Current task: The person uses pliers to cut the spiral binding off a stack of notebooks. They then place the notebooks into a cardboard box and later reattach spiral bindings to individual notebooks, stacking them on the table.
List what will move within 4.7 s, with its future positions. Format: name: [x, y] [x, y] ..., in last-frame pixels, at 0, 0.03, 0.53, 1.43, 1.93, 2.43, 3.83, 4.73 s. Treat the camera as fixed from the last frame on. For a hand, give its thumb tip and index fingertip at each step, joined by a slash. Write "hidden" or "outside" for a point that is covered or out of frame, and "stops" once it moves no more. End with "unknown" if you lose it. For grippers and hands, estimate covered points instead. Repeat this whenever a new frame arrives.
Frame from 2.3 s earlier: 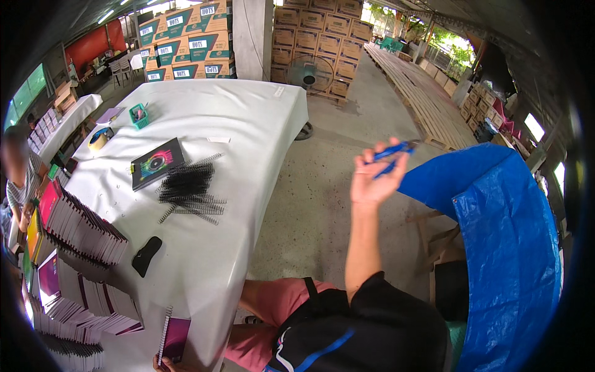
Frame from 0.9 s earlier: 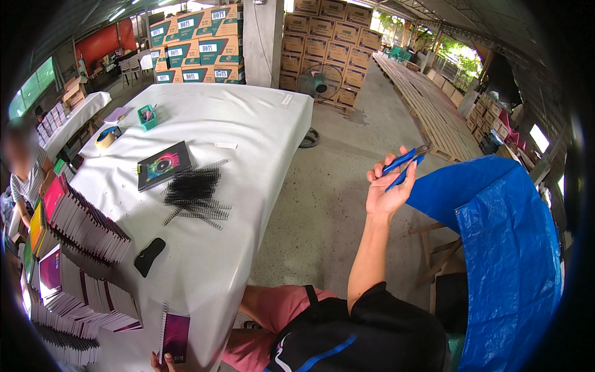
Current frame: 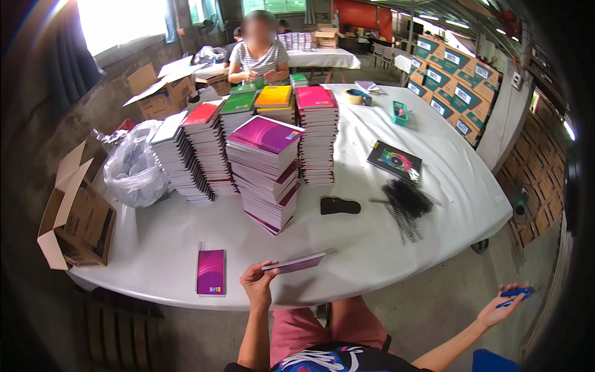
blue-handled pliers: [514, 296] [512, 289] [336, 276] [310, 285] [369, 260] stops
purple spiral notebook: [297, 264] [300, 262] [301, 249] [295, 241] [235, 279] hidden hidden [211, 258]
left hand: [276, 270]/[268, 262] [278, 269]/[270, 260] [299, 258]/[288, 251] [291, 258]/[284, 252] [200, 254]/[204, 245] [231, 260]/[218, 248] [225, 269]/[201, 245] [226, 273]/[196, 265]
right hand: [522, 295]/[525, 280] [517, 290]/[520, 274] [334, 289]/[333, 265] [318, 284]/[305, 277] [377, 257]/[389, 235] unknown

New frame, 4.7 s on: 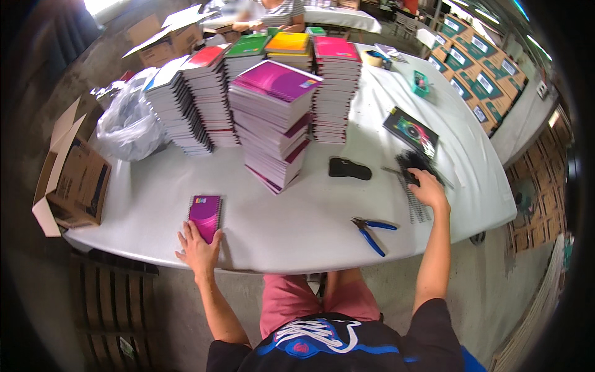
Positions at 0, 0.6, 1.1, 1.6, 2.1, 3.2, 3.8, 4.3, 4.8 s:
purple spiral notebook: [205, 217] [204, 222] [202, 229] stops
purple notebook: [277, 81] [277, 81] [277, 81] [277, 81] [277, 81] [277, 81] [265, 195] [304, 229] [303, 225]
black spiral coil: hidden hidden hidden hidden [386, 178] hidden [328, 200] [367, 227] [361, 236]
left hand: [220, 233]/[189, 223] [224, 245]/[193, 231] [223, 249]/[193, 235] [223, 243]/[190, 228] [274, 248]/[254, 226] [274, 252]/[263, 236] [259, 214]/[253, 193] [304, 234]/[303, 224] [328, 230]/[308, 217]
right hand: [411, 189]/[410, 170] [417, 174]/[417, 166] [431, 168]/[426, 160] [412, 165]/[411, 160] [402, 157]/[410, 153] [323, 64]/[330, 70] [297, 196]/[318, 183] [358, 227]/[355, 218] [336, 225]/[331, 220]

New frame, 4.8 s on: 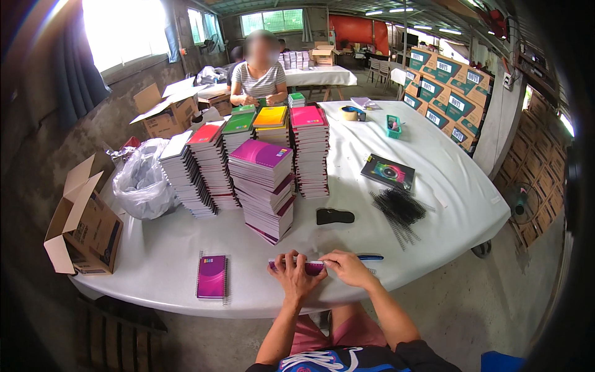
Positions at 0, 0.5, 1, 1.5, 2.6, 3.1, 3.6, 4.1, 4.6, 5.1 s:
purple notebook: [299, 267] [301, 265] [300, 264] [302, 266] [296, 265] [302, 269] [307, 274] [304, 278] stops
black rubber pad: [335, 217] [335, 217] [335, 217] [335, 217] [335, 217] [335, 219] [335, 277] [323, 278] [317, 268] [315, 281]
black spiral coil: [351, 268] [352, 264] [355, 264] [351, 269] [344, 271] [341, 275] [350, 283] [337, 289] [334, 281] [332, 286]
left hand: [323, 269]/[303, 260] [324, 267]/[304, 255] [322, 267]/[304, 254] [321, 266]/[305, 259] [326, 273]/[314, 270] [330, 277]/[308, 269] [324, 281]/[302, 272] [318, 286]/[297, 276] [316, 285]/[297, 270] [315, 281]/[283, 262]
right hand: [327, 262]/[322, 259] [321, 265]/[323, 260] [321, 264]/[324, 258] [320, 261]/[325, 259] [332, 269]/[331, 269] [349, 233]/[339, 219] [346, 270]/[337, 262] [338, 282]/[326, 275] [331, 272]/[319, 265] [324, 273]/[310, 267]

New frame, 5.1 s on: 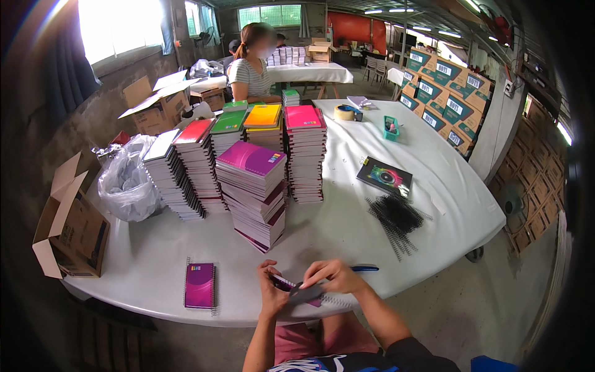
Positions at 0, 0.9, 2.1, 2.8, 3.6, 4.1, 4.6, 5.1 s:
blue-handled pliers: [363, 269] [363, 269] [302, 291] [321, 291] [350, 277] stops
purple notebook: [296, 290] [302, 287] [290, 274] [279, 275] [191, 283] [207, 283] [200, 286] [200, 286]
black rubber pad: [308, 292] [339, 240] [331, 241] stops
black spiral coil: [325, 298] [309, 281] [295, 269] [281, 261] [175, 273] [192, 277] [187, 282] [187, 282]
left hand: [307, 291]/[275, 270] [287, 272]/[276, 264] [288, 282]/[255, 266] [264, 280]/[244, 271] [176, 303]/[168, 297] [204, 307]/[190, 293] [203, 312]/[177, 295] [213, 312]/[174, 291]
right hand: [317, 284]/[302, 279] [347, 254]/[349, 231] [302, 301]/[298, 282] [321, 297]/[320, 281] [199, 258]/[194, 253] [213, 270]/[211, 258] [211, 228]/[205, 203] [271, 159]/[284, 145]

